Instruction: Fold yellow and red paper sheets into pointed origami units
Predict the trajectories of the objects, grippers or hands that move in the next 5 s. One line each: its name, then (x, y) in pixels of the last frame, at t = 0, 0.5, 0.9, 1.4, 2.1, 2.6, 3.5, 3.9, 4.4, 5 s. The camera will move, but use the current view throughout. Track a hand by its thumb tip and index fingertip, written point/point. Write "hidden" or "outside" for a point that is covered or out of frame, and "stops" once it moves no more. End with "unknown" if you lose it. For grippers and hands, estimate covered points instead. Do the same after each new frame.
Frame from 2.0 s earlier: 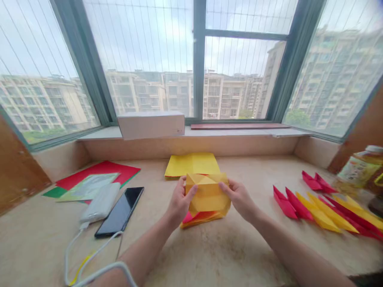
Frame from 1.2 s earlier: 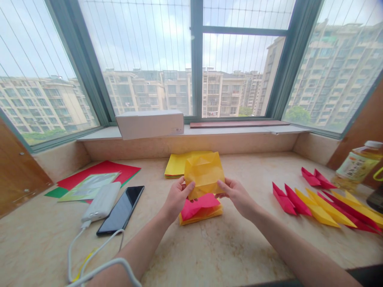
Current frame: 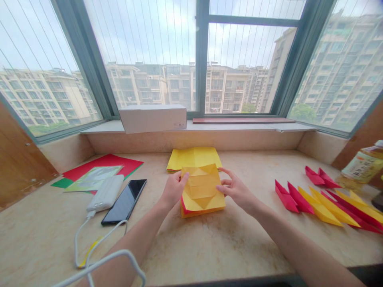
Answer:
creased yellow paper sheet: (202, 188) (203, 199) (203, 199) (203, 200) (204, 198) (201, 202) (202, 204) (201, 203) (199, 205) (205, 185)
stack of red and yellow paper squares: (197, 211) (197, 211) (197, 211) (200, 197) (201, 197) (199, 201) (198, 209) (198, 208) (197, 209) (204, 183)
left hand: (193, 174)/(195, 175) (199, 197)/(207, 193) (196, 194)/(200, 190) (198, 193)/(200, 180) (199, 193)/(197, 174) (199, 185)/(193, 176) (199, 198)/(198, 185) (198, 196)/(196, 184) (193, 186)/(192, 178) (191, 171)/(191, 170)
right hand: (217, 186)/(217, 169) (215, 194)/(210, 189) (214, 194)/(210, 187) (214, 195)/(210, 188) (216, 192)/(209, 183) (216, 193)/(205, 187) (212, 198)/(207, 181) (213, 200)/(206, 183) (213, 203)/(203, 195) (217, 181)/(223, 161)

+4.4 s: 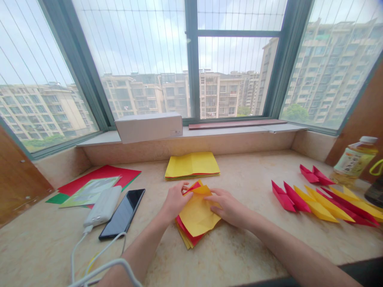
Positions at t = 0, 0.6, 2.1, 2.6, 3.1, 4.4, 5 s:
creased yellow paper sheet: (199, 212) (203, 191) (205, 196) (212, 199) (210, 198) (204, 196) (204, 189)
stack of red and yellow paper squares: (197, 216) (201, 189) (204, 191) (208, 197) (209, 197) (204, 193) (203, 188)
left hand: (192, 193)/(191, 185) (188, 178)/(189, 177) (203, 192)/(200, 188) (206, 195)/(207, 189) (198, 185)/(205, 186) (202, 193)/(202, 187) (199, 187)/(200, 183)
right hand: (213, 209)/(202, 201) (215, 187)/(220, 166) (214, 189)/(212, 175) (220, 181)/(216, 182) (223, 179)/(214, 186) (217, 185)/(220, 168) (219, 182)/(213, 185)

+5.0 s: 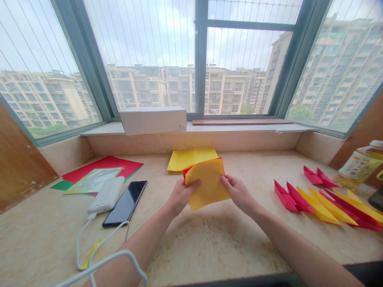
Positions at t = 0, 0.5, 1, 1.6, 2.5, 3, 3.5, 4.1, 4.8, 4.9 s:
creased yellow paper sheet: (207, 184) (204, 182) (214, 171) (201, 184) (203, 183) (208, 191) (214, 190) (220, 182) (211, 182) (209, 185)
stack of red and yellow paper squares: (206, 183) (204, 182) (215, 169) (201, 184) (203, 182) (208, 189) (214, 189) (219, 183) (210, 184) (208, 187)
left hand: (202, 181)/(202, 177) (191, 172)/(198, 172) (199, 179)/(196, 170) (192, 174)/(196, 168) (195, 175)/(199, 170) (198, 177)/(203, 173) (206, 184)/(207, 193) (204, 181)/(200, 191) (194, 178)/(193, 188) (192, 180)/(190, 191)
right hand: (222, 177)/(215, 180) (221, 178)/(218, 186) (230, 175)/(226, 180) (221, 180)/(220, 168) (221, 180)/(219, 179) (224, 180)/(222, 180) (231, 171)/(221, 173) (227, 170)/(221, 173) (218, 181)/(214, 181) (218, 184)/(216, 173)

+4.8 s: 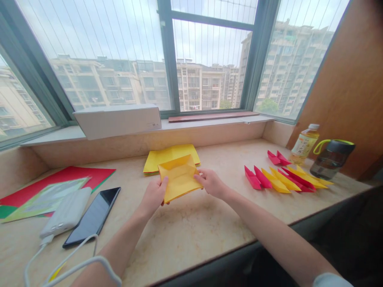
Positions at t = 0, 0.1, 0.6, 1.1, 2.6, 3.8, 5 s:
creased yellow paper sheet: (180, 179) (180, 182) (180, 191) (185, 193) (175, 194) (175, 194) hidden
stack of red and yellow paper squares: (180, 180) (180, 183) (179, 193) (185, 196) (171, 198) stops
red origami paper piece: (278, 159) (278, 159) (278, 159) (278, 159) (203, 152) (184, 178) (181, 182)
left hand: (170, 177)/(171, 187) (169, 180)/(167, 191) (183, 192)/(184, 184) (182, 191)/(185, 184) (182, 185)/(181, 172) (175, 178)/(175, 173) (178, 181)/(167, 169)
right hand: (194, 176)/(191, 177) (194, 179)/(192, 169) (192, 188)/(193, 190) (191, 185)/(193, 187) (209, 155)/(208, 155) (198, 171)/(197, 162) (192, 182)/(194, 167)

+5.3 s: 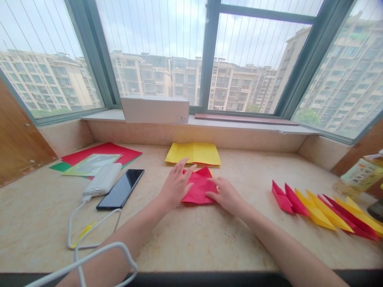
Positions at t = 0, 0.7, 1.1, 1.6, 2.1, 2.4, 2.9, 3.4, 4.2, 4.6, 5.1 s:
stack of red and yellow paper squares: (199, 203) (199, 203) (200, 189) (199, 186) (202, 181) (202, 187) (206, 183) (207, 184) (211, 178) (209, 174) (205, 168)
red origami paper piece: (199, 187) (200, 186) (200, 185) (192, 192) (191, 207) (192, 189) (193, 165) (190, 167) (192, 164) (192, 161) hidden
left hand: (190, 182)/(196, 167) (199, 188)/(198, 179) (199, 188)/(203, 184) (195, 168)/(198, 181) (192, 166)/(195, 160) (196, 171)/(198, 166) (198, 176)/(195, 168) (199, 176)/(199, 170) (204, 179)/(209, 178) (203, 177)/(207, 175) (203, 176)/(205, 172)
right hand: (208, 193)/(206, 181) (206, 188)/(207, 180) (208, 186)/(204, 175) (205, 200)/(193, 180) (218, 177)/(223, 159) (219, 173)/(216, 169) (220, 175)/(224, 159) (220, 177)/(219, 176) (223, 172)/(219, 165) (220, 173)/(220, 167) (217, 177)/(219, 168)

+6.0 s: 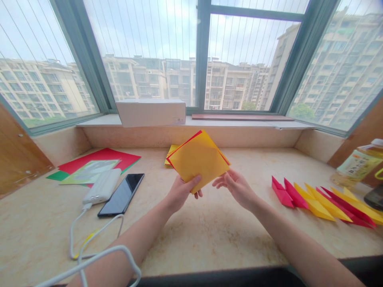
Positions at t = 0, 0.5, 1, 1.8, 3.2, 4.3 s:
stack of red and yellow paper squares: (199, 161) (211, 168) (207, 183) (208, 183) (208, 179) (202, 186)
left hand: (202, 176)/(202, 177) (195, 171)/(182, 154) (204, 179)/(199, 168) (200, 175)/(197, 171) (202, 175)/(208, 174) (193, 169)/(193, 172)
right hand: (224, 176)/(214, 171) (227, 169)/(222, 167) (218, 178)/(220, 160) (221, 175)/(218, 166) (223, 170)/(217, 171) (216, 177)/(212, 179)

